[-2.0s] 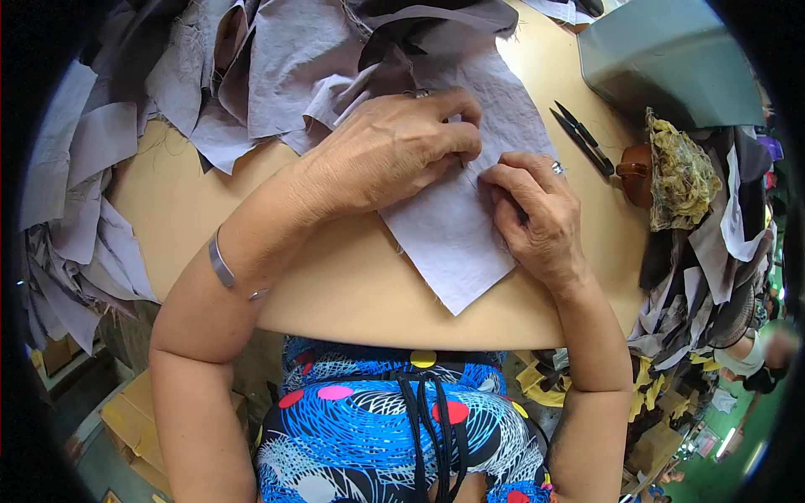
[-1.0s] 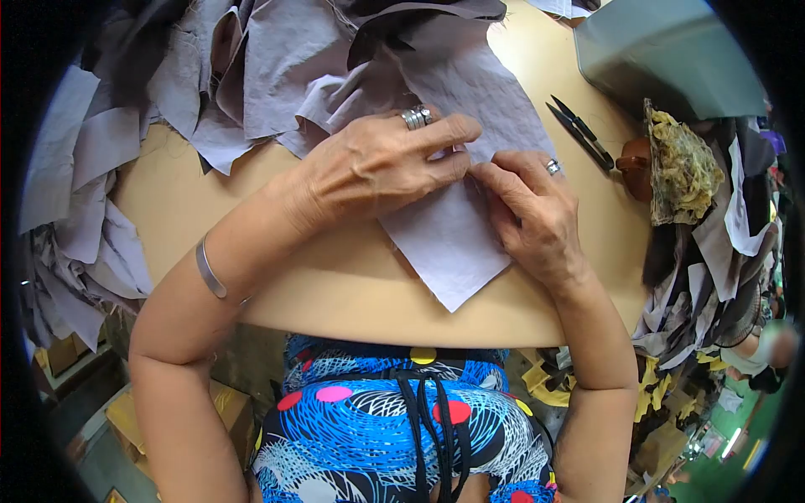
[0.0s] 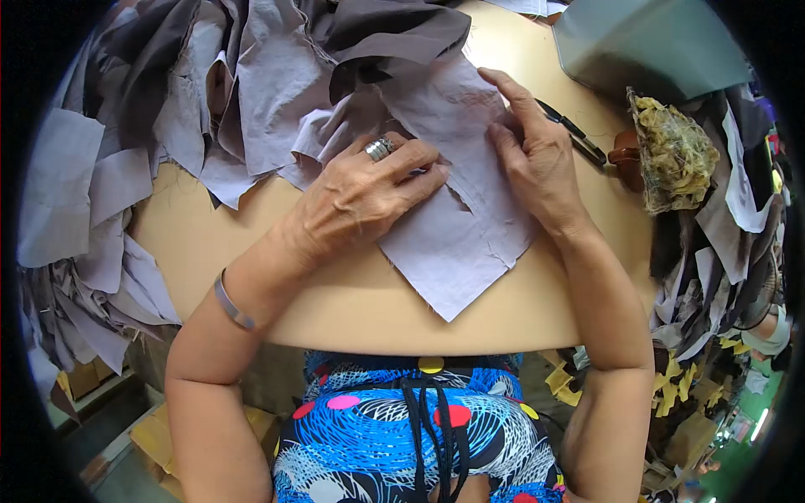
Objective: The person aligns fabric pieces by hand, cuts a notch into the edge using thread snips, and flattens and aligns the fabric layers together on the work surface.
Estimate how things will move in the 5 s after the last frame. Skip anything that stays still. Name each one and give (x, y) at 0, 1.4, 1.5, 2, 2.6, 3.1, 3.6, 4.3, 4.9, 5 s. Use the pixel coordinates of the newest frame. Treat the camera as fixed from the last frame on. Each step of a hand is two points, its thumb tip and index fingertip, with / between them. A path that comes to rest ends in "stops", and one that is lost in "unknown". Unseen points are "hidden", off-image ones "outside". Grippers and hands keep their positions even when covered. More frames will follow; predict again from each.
lavender and dark gray sewn garment: (380, 91) (380, 92) (380, 94) (384, 94) (387, 93) (382, 92) (385, 93) (383, 95) (394, 98) (394, 98)
left hand: (408, 187)/(443, 171) (415, 183)/(442, 174) (415, 187)/(450, 177) (413, 187)/(454, 180) (415, 191)/(449, 179) (415, 191)/(450, 171) (409, 188)/(455, 172) (412, 192)/(462, 177) (418, 197)/(428, 187) (416, 199)/(426, 190)
right hand: (493, 127)/(488, 69) (489, 128)/(487, 67) (489, 130)/(486, 67) (491, 132)/(484, 70) (493, 130)/(482, 67) (494, 130)/(478, 75) (494, 131)/(475, 77) (496, 131)/(474, 80) (489, 125)/(487, 61) (489, 122)/(490, 61)

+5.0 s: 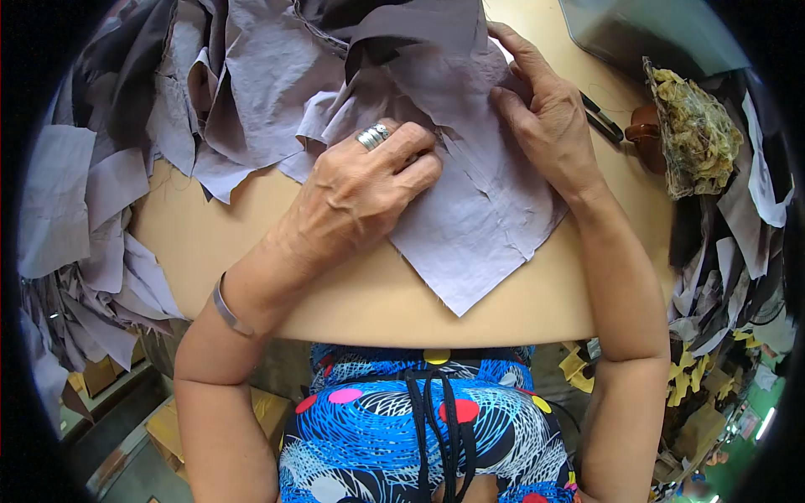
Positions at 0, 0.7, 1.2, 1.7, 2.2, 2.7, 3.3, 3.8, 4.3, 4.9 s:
lavender and dark gray sewn garment: (384, 73) (387, 74) (392, 75) (396, 72) (391, 96) (386, 104) (388, 89) (391, 88) (387, 85) (392, 81)
left hand: (413, 180)/(423, 170) (419, 185)/(435, 173) (437, 198)/(454, 186) (435, 204)/(452, 187) (417, 199)/(428, 187) (430, 195)/(428, 191) (443, 160)/(461, 146) (437, 154)/(463, 143) (445, 139)/(467, 130) (442, 164)/(470, 151)
right hand: (492, 94)/(489, 28) (499, 95)/(487, 39) (497, 96)/(483, 44) (519, 125)/(483, 56) (513, 99)/(503, 36) (513, 99)/(494, 45) (539, 105)/(525, 67) (503, 212)/(484, 183) (498, 211)/(476, 188) (510, 100)/(516, 49)

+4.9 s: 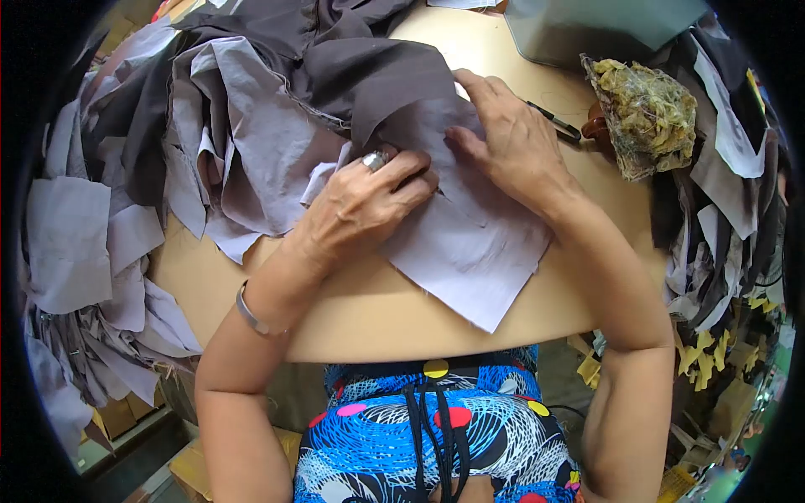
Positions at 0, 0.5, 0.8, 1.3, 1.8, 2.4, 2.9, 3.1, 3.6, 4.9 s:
lavender and dark gray sewn garment: (357, 131) (355, 135) (355, 136) (355, 134) (354, 135) (348, 118) (331, 113) (340, 89) (353, 134) (338, 160)
left hand: (410, 195)/(431, 180) (401, 198)/(427, 180) (399, 196)/(427, 180) (402, 195)/(428, 180) (393, 194)/(437, 179) (392, 176)/(408, 150) (390, 175)/(407, 130) (384, 141)/(382, 121) (345, 127)/(328, 121) (333, 129)/(321, 122)
right hand: (463, 127)/(460, 79) (472, 118)/(445, 74) (471, 118)/(444, 80) (469, 123)/(440, 83) (470, 121)/(440, 86) (473, 125)/(466, 100) (455, 196)/(438, 172) (456, 196)/(433, 172) (475, 179)/(466, 166) (463, 198)/(440, 184)

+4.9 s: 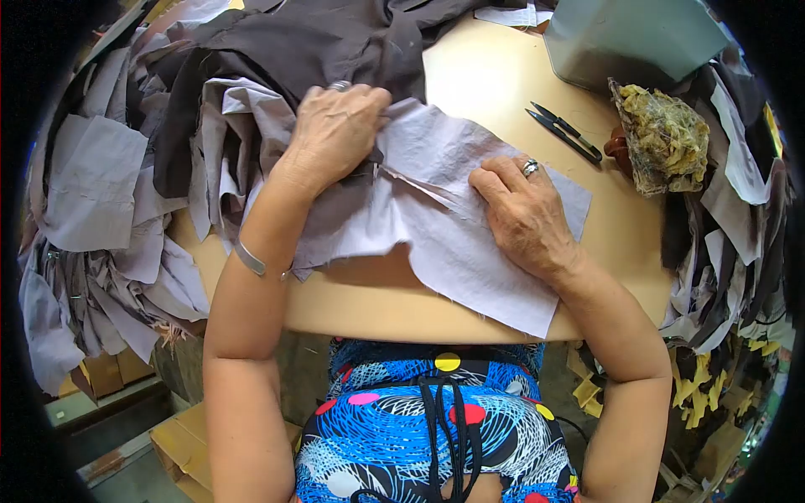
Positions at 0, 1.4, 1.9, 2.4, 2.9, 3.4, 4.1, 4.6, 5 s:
lavender and dark gray sewn garment: (384, 145) (376, 165) (378, 167) (376, 165) (377, 165) (376, 166) (375, 167) (375, 164) (353, 148)
left hand: (381, 117)/(371, 109) (416, 244)/(434, 228) (425, 251)/(446, 233) (424, 248)/(444, 225) (410, 243)/(428, 221) (416, 242)/(432, 227) (394, 237)/(421, 217) (399, 237)/(420, 218) (386, 203)/(396, 187)
right hand: (494, 196)/(476, 179) (452, 135)/(464, 130) (451, 136)/(464, 129) (450, 133)/(465, 125) (449, 131)/(464, 126) (449, 135)/(460, 130) (447, 130)/(454, 128) (448, 127)/(457, 122) (444, 205)/(426, 190)

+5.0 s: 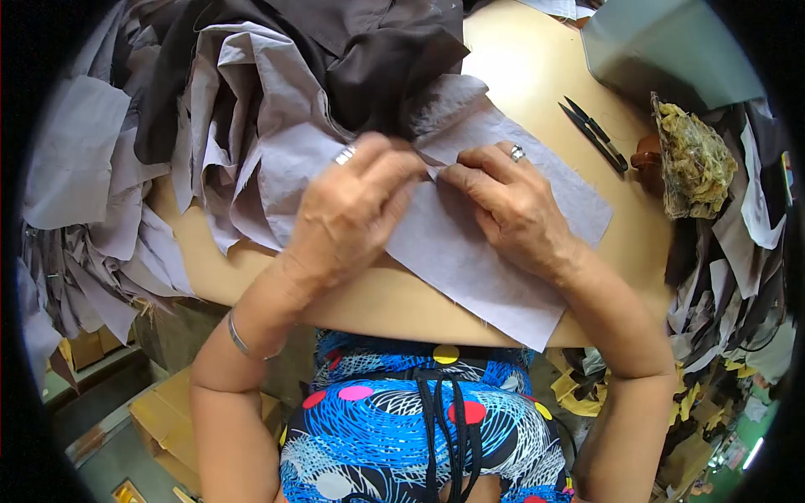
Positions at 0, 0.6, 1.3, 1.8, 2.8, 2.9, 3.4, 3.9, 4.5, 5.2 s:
lavender and dark gray sewn garment: (370, 118) (407, 122) (398, 142) (391, 135) (383, 142) (381, 140) (366, 135) (365, 133) (371, 129) (402, 110)
left hand: (403, 186)/(417, 169) (382, 129)/(374, 105) (414, 103)/(376, 70) (371, 91)/(367, 88) (372, 149)/(379, 86) (364, 151)/(376, 87) (337, 112)/(378, 69) (342, 110)/(379, 69) (336, 103)/(369, 57) (396, 179)/(403, 117)
right hand: (466, 195)/(449, 176) (453, 192)/(435, 165) (445, 189)/(423, 160) (445, 189)/(423, 161) (447, 183)/(430, 164) (449, 184)/(432, 166) (447, 183)/(422, 162) (437, 167)/(400, 136) (500, 253)/(488, 215) (551, 305)/(545, 275)

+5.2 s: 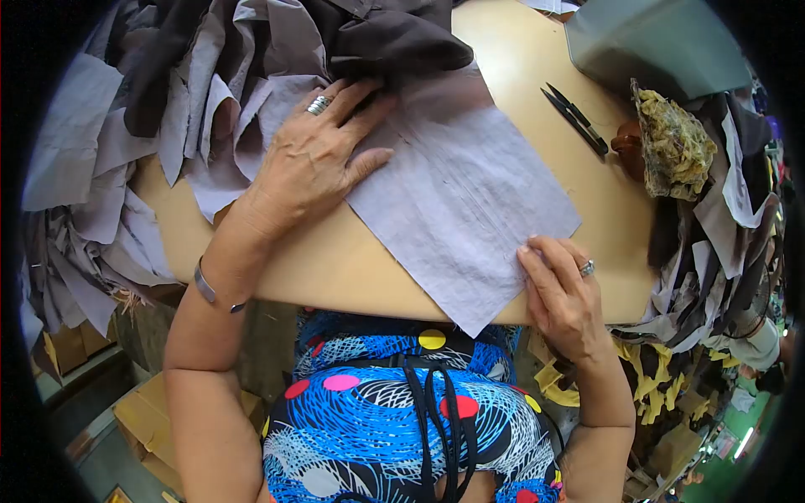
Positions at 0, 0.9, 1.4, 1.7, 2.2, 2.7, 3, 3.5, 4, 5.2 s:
lavender and dark gray sewn garment: (390, 88) (373, 82) (379, 76) (380, 79) (348, 73) (367, 167) (370, 129) (353, 88) (347, 78) (344, 111)
left hand: (382, 155)/(391, 96) (379, 146)/(356, 138) (359, 87)/(363, 87) (364, 82)/(355, 70) (413, 139)/(397, 122) (434, 324)/(441, 307) (413, 329)/(430, 312) (136, 22)/outside (395, 196)/(430, 160) (269, 218)/(268, 209)
right hand: (536, 281)/(530, 249) (629, 30)/(577, 30) (446, 76)/(420, 79) (444, 78)/(425, 81) (456, 100)/(447, 73) (285, 14)/outside (413, 2)/outside (371, 279)/(355, 232) (526, 69)/(526, 27) (454, 128)/(443, 95)

